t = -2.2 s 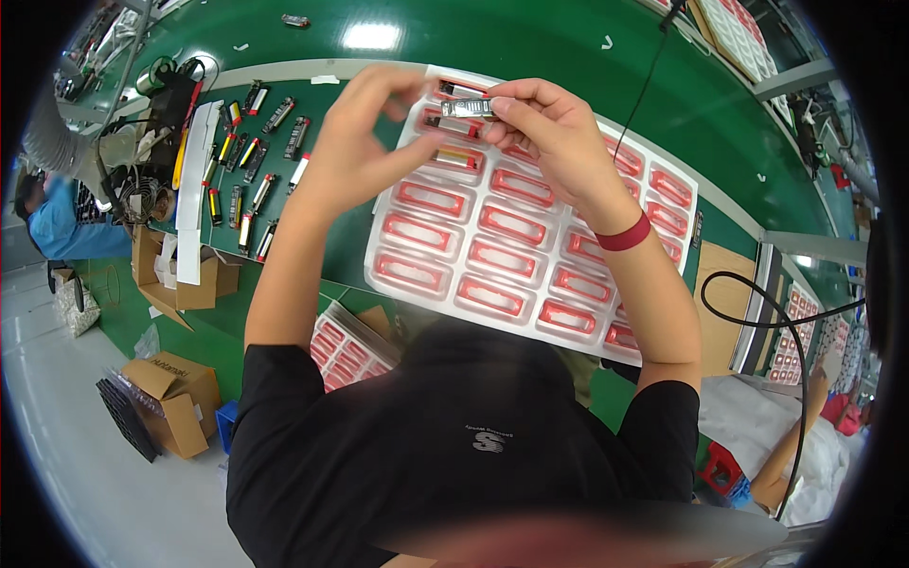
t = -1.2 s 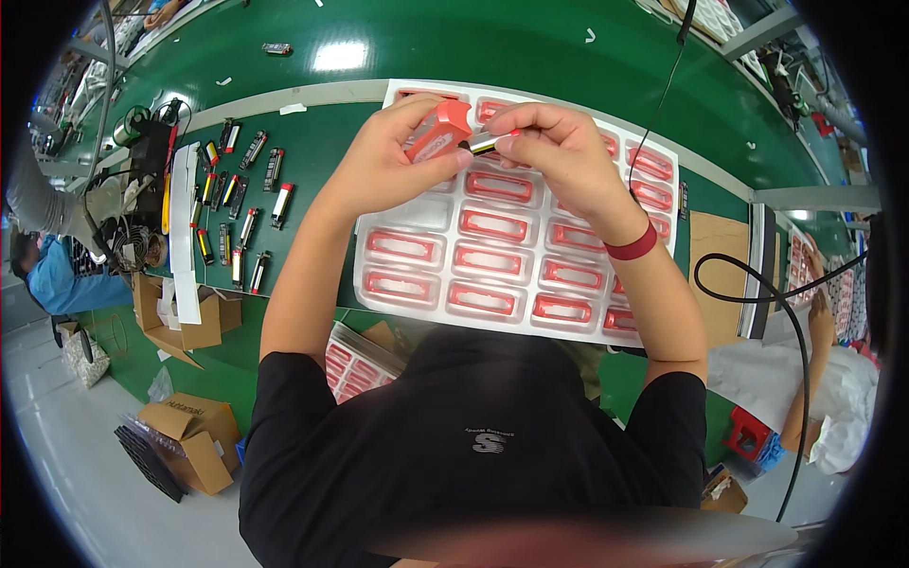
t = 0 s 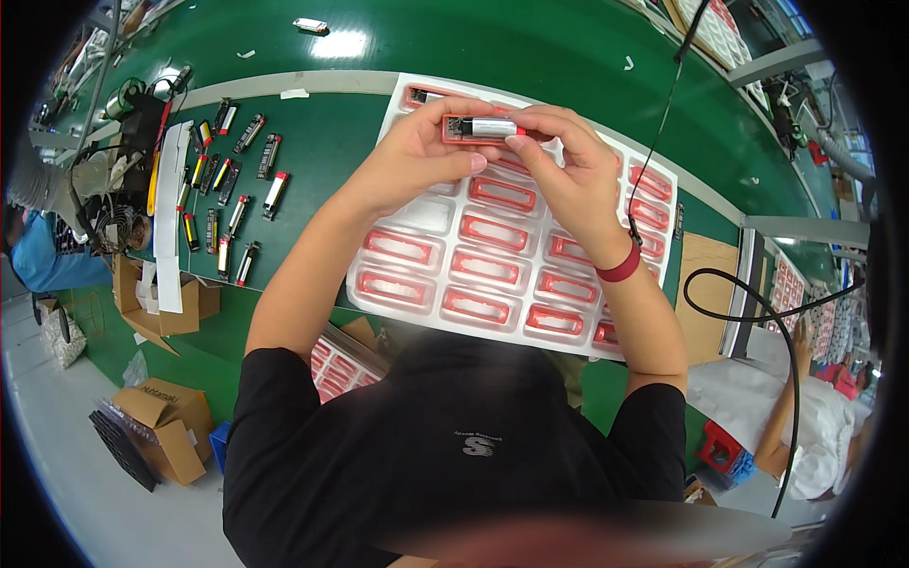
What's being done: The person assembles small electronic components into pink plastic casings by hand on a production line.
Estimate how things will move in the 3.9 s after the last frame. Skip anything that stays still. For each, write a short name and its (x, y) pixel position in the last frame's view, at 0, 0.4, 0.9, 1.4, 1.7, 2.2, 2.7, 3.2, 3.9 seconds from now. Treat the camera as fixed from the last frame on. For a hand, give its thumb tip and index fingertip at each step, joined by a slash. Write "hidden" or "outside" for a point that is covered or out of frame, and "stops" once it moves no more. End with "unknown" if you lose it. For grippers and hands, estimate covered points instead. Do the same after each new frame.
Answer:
silver battery module with red cap: (486, 128) (492, 132) (483, 139) (491, 148) (490, 152) (482, 160) (483, 155) (483, 150) hidden
pink plastic casing: (483, 131) (490, 134) (486, 139) (493, 147) (492, 150) (483, 155) (487, 157) (486, 148) (490, 140)
left hand: (480, 154)/(490, 114) (475, 148)/(495, 114) (453, 145)/(491, 120) (456, 152)/(496, 127) (461, 159)/(494, 124) (461, 168)/(484, 140) (465, 166)/(485, 141) (470, 137)/(495, 140) (465, 146)/(479, 119)
right hand: (516, 144)/(517, 120) (518, 149)/(519, 128) (515, 160)/(512, 142) (522, 150)/(519, 123) (522, 157)/(515, 133) (516, 163)/(512, 135) (516, 172)/(505, 145) (506, 146)/(502, 120) (510, 154)/(511, 128)

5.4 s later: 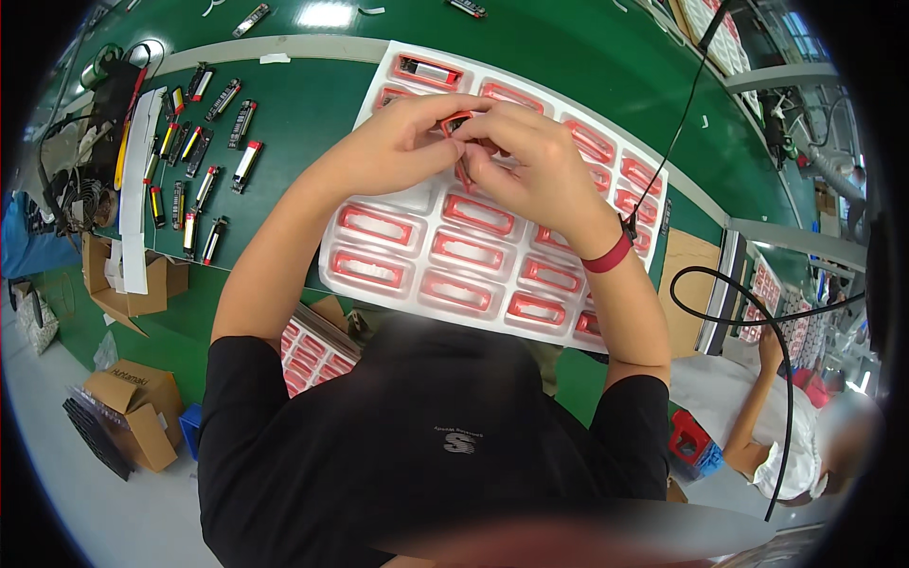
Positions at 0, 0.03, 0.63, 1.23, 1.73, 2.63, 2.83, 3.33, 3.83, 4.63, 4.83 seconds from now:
silver battery module with red cap: (457, 126) (457, 127) (464, 150) hidden hidden (400, 188) stops
pink plastic casing: (460, 143) (460, 144) (465, 169) (479, 125) (440, 129) (399, 189) stops
silver battery module with red cap: (466, 7) (466, 7) (466, 7) (466, 7) (466, 7) (529, 23) (525, 65) (509, 101) (497, 118) (489, 108) (484, 108)
pink plastic casing: (376, 224) (376, 224) (376, 224) (376, 224) (376, 224) (419, 66) (438, 77) (447, 93) (458, 98) (480, 109) (479, 108)
left hand: (455, 151)/(494, 101) (454, 152)/(492, 102) (453, 185)/(496, 129) (455, 129)/(481, 93) (408, 132)/(433, 103) (383, 46)/(401, 27) (415, 59)/(438, 49) (452, 101)/(473, 83) (457, 122)/(470, 99) (472, 134)/(489, 88) (474, 129)/(491, 91)
right hand: (478, 146)/(470, 135) (476, 149)/(468, 137) (488, 184)/(482, 171) (504, 151)/(500, 114) (477, 143)/(470, 121) (540, 36)/(536, 27) (545, 57)/(522, 53) (533, 98)/(508, 94) (518, 110)/(496, 107) (520, 108)/(513, 97) (513, 111)/(508, 100)

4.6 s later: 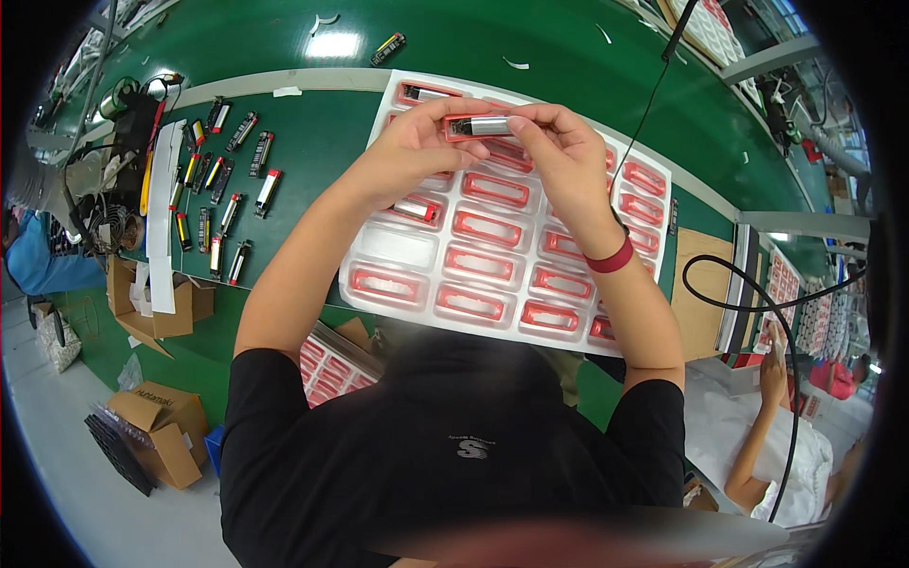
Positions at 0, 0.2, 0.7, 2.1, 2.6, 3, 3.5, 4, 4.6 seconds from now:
silver battery module with red cap: (484, 126) (481, 127) (473, 125) hidden hidden hidden hidden (398, 246) (398, 246)
pink plastic casing: (479, 128) (478, 127) (473, 124) (474, 135) (410, 239) (397, 247) (406, 257) stops
silver battery module with red cap: (388, 48) (388, 48) (388, 48) (388, 48) (480, 60) (501, 61) (501, 172) (493, 208) (484, 206)
left hand: (473, 152)/(486, 108) (475, 147)/(489, 111) (467, 126)/(480, 109) (449, 141)/(471, 112) (390, 228)/(409, 210) (384, 244)/(390, 226) (451, 182)/(461, 146) (413, 228)/(421, 202) (390, 303)/(401, 283)
right hand: (516, 124)/(509, 114) (510, 128)/(505, 117) (505, 122)/(507, 103) (502, 148)/(493, 124) (460, 64)/(468, 51) (488, 75)/(489, 51) (497, 141)/(497, 121) (514, 170)/(507, 141) (518, 170)/(499, 153)

